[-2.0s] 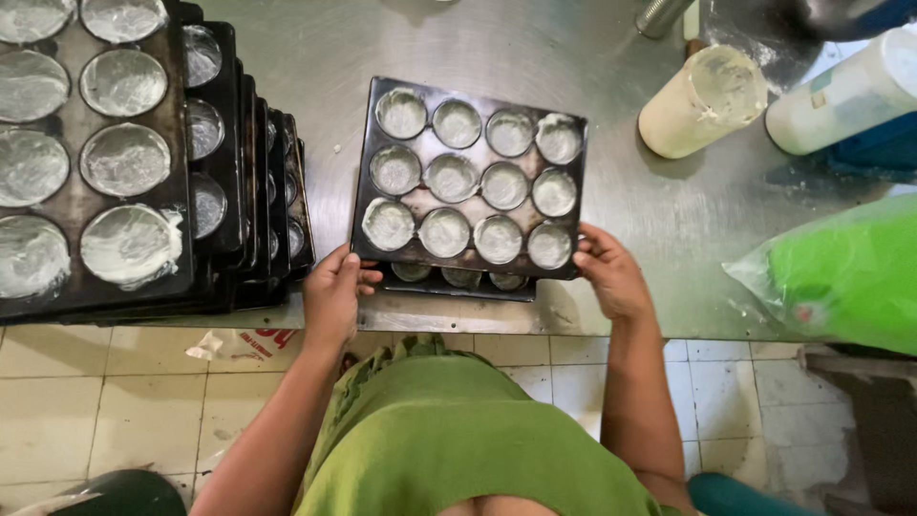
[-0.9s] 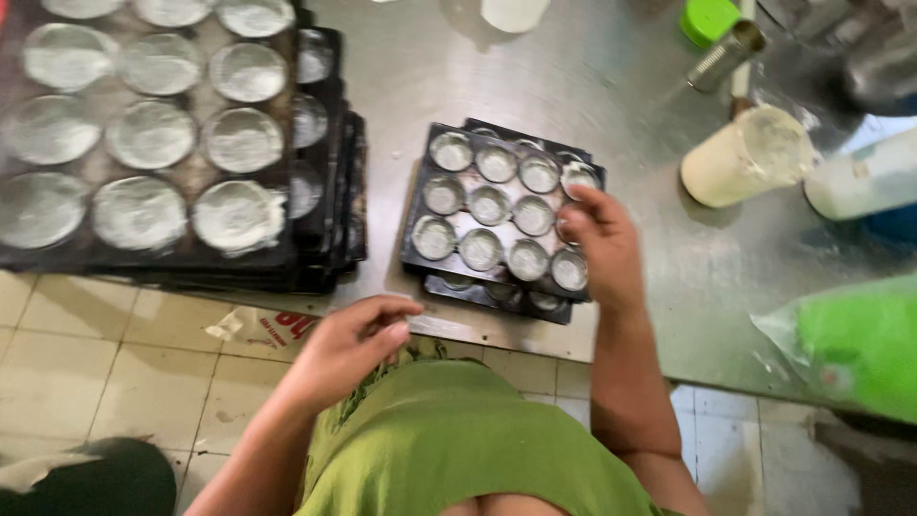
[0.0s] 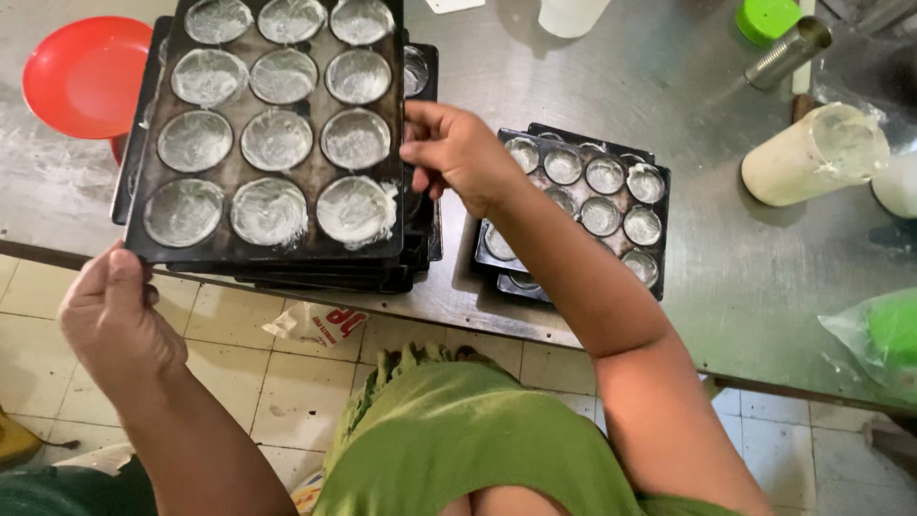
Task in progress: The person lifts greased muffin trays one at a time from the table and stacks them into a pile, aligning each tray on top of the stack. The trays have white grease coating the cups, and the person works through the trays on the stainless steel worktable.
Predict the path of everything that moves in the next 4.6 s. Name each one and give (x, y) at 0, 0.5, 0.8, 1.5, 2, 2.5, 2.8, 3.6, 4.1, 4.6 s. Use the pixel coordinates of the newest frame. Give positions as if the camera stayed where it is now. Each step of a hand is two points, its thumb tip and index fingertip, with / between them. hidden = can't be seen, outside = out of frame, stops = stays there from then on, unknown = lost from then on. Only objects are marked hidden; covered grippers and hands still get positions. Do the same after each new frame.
dark greased muffin tray: (279, 107) (564, 107) (593, 182) (545, 221) (581, 215) stops
dark greased muffin tray: hidden (281, 132) (281, 132) (281, 132) (281, 132) (281, 132) (282, 134) (609, 162) (600, 211) (570, 212)
left hand: (123, 251)/(128, 239) (394, 257)/(397, 230) (470, 265)/(473, 247) (445, 291)/(446, 279) (443, 338)/(452, 306) (98, 269)/(76, 239) (102, 243)/(124, 242) (404, 257)/(428, 241) (453, 290)/(463, 286) (455, 294)/(457, 274)
right hand: (403, 152)/(385, 117) (688, 194)/(684, 131) (674, 244)/(673, 208) (609, 267)/(609, 237) (608, 220)/(608, 187) (448, 180)/(441, 155) (428, 192)/(422, 157) (708, 262)/(697, 217) (665, 273)/(657, 243) (689, 250)/(695, 229)

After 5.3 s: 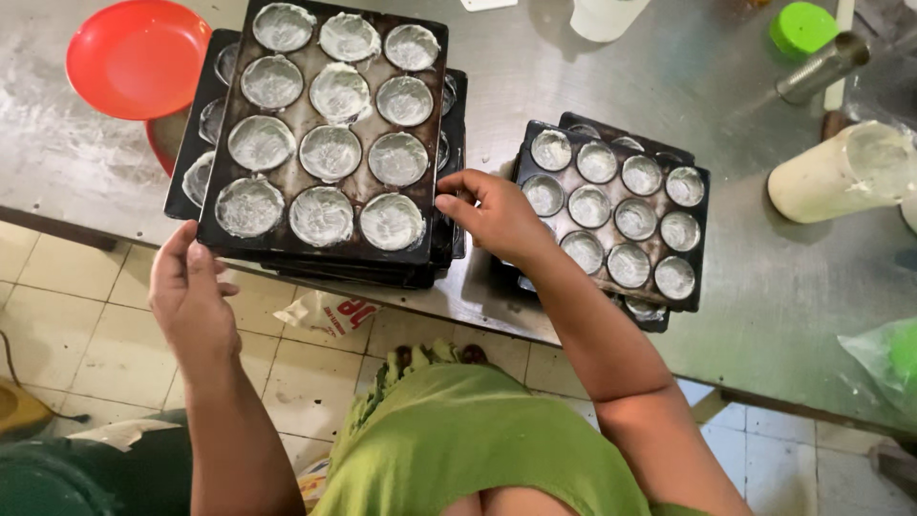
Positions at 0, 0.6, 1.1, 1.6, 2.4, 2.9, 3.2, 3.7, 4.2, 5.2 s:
dark greased muffin tray: (334, 126) (361, 108) (607, 180) (612, 218) (623, 220) (623, 220) (623, 220) (623, 220) (623, 220) hidden
dark greased muffin tray: hidden hidden (320, 140) (320, 140) (320, 140) (328, 142) (344, 121) (631, 176) (629, 218) (616, 203)
left hand: (195, 246)/(191, 225) (216, 243)/(213, 227) (474, 284)/(475, 266) (497, 297)/(498, 282) (493, 330)/(490, 297) (171, 215)/(169, 201) (165, 208)/(175, 194) (448, 243)/(454, 235) (477, 275)/(479, 267) (184, 238)/(174, 221)
right hand: (441, 202)/(441, 191) (477, 200)/(476, 173) (690, 282)/(687, 259) (673, 307)/(674, 288) (657, 263)/(657, 236) (453, 201)/(444, 171) (479, 200)/(478, 158) (742, 271)/(729, 224) (716, 295)/(705, 260) (436, 252)/(428, 224)

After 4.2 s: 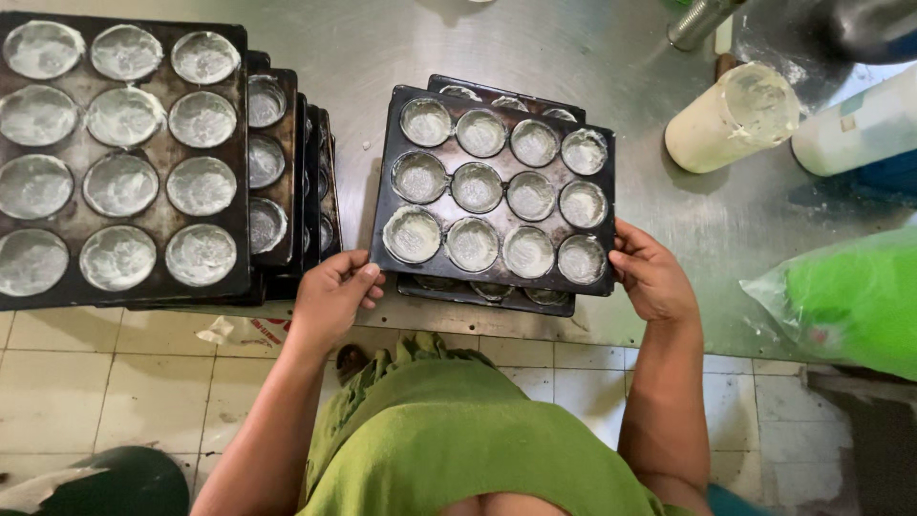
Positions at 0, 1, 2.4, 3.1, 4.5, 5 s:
dark greased muffin tray: (500, 191) (415, 188) (415, 188) (415, 188) (415, 188) hidden
dark greased muffin tray: (122, 155) (122, 155) (504, 177) (505, 183) (480, 294) (480, 294)
browned greased muffin tray: hidden hidden (146, 161) (146, 161) (141, 156) (391, 138)
left hand: (372, 268)/(376, 259) outside (371, 267)/(376, 245) (394, 276)/(396, 254) outside (233, 234)/(232, 206)
right hand: (612, 255)/(601, 221) (296, 256)/(293, 224) (582, 292)/(581, 263) (589, 280)/(587, 253) (339, 246)/(330, 220) (573, 260)/(565, 223)

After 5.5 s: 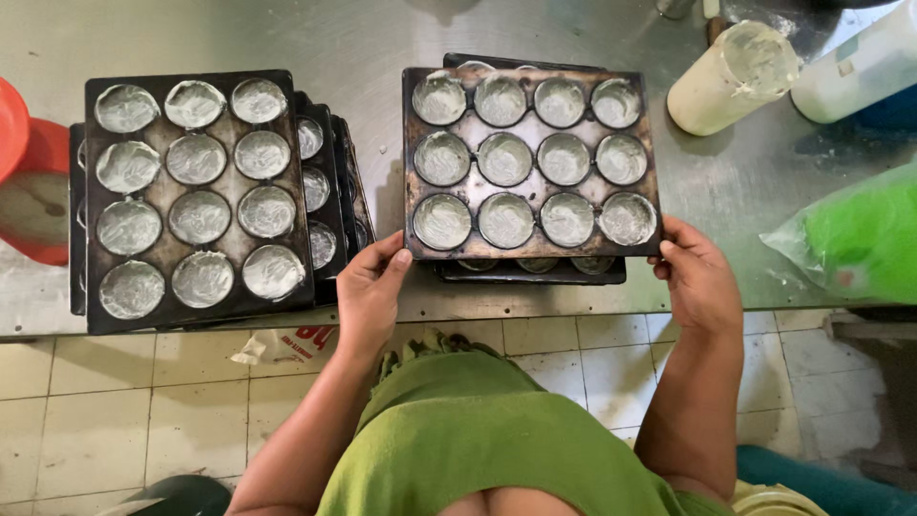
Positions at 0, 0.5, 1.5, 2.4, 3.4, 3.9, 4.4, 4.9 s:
browned greased muffin tray: (532, 161) (530, 164) (456, 169) (456, 169) (456, 169) (456, 169) (456, 169) hidden
dark greased muffin tray: (198, 191) (198, 191) (198, 191) (208, 190) (538, 147) (542, 153) stops
left hand: (405, 254)/(404, 234) (406, 252)/(405, 234) (215, 281)/(187, 240) (98, 328)/(104, 308) (435, 273)/(432, 247) (453, 275)/(448, 250) (374, 267)/(368, 244) (96, 318)/(63, 300)
right hand: (664, 246)/(649, 221) (654, 249)/(642, 223) (466, 275)/(449, 256) (339, 284)/(340, 293) (651, 272)/(640, 270) (651, 269)/(639, 271) (697, 250)/(691, 251) (375, 289)/(371, 252)

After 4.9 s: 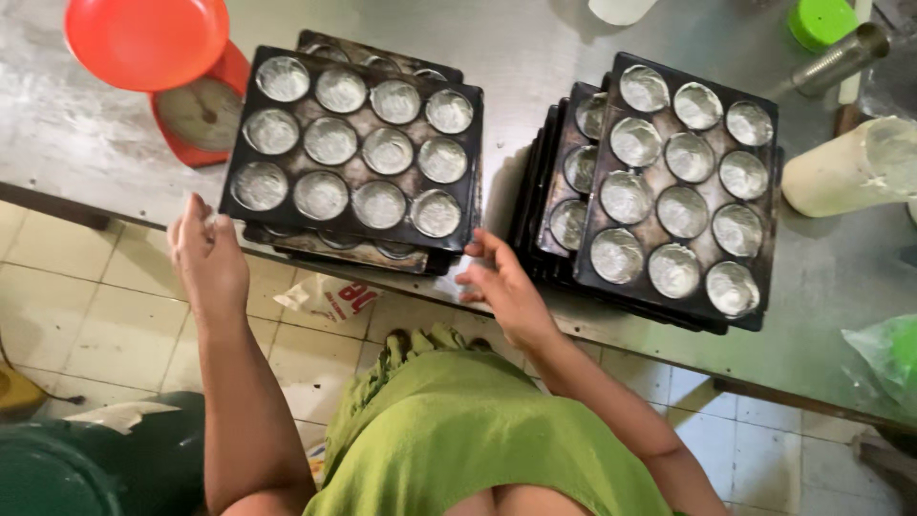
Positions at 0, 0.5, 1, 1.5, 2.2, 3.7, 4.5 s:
dark greased muffin tray: (357, 146) (351, 150) (374, 135) (661, 148) (700, 185) (706, 179) (706, 179)
left hand: (220, 221)/(198, 196) (202, 210)/(208, 197) (153, 213)/(165, 193) (431, 203)/(436, 179) (512, 235)/(512, 214) (243, 228)/(237, 208) (209, 244)/(209, 214)
right hand: (474, 269)/(474, 234) (453, 239)/(454, 219) (491, 259)/(486, 227) (750, 293)/(747, 253) (771, 295)/(765, 265) (456, 279)/(450, 257) (410, 254)/(409, 234)

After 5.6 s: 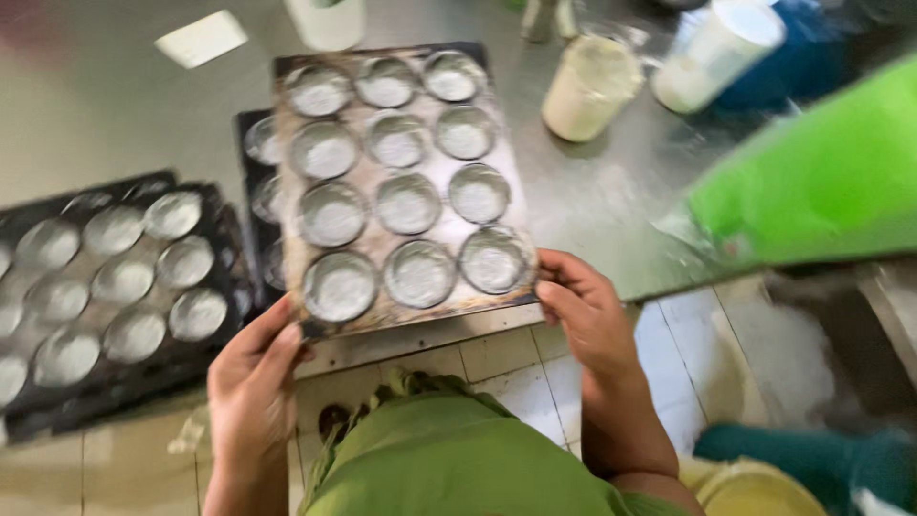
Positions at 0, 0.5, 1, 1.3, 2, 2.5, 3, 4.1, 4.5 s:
dark greased muffin tray: (93, 291) (93, 291) (93, 291) (93, 291) (118, 289) (67, 300) (82, 215) (391, 167) (399, 166)
left hand: (291, 331)/(288, 298) (311, 313)/(310, 284) (311, 312)/(305, 284) (169, 348)/(167, 321) outside outside outside (253, 290)/(251, 259) (267, 288)/(266, 260)
right hand: (544, 287)/(528, 257) (540, 266)/(525, 243) (536, 269)/(531, 239) (536, 306)/(528, 277) (286, 326)/(289, 302) (248, 338)/(248, 311) (360, 326)/(359, 277) (565, 243)/(552, 212) (578, 236)/(562, 211)

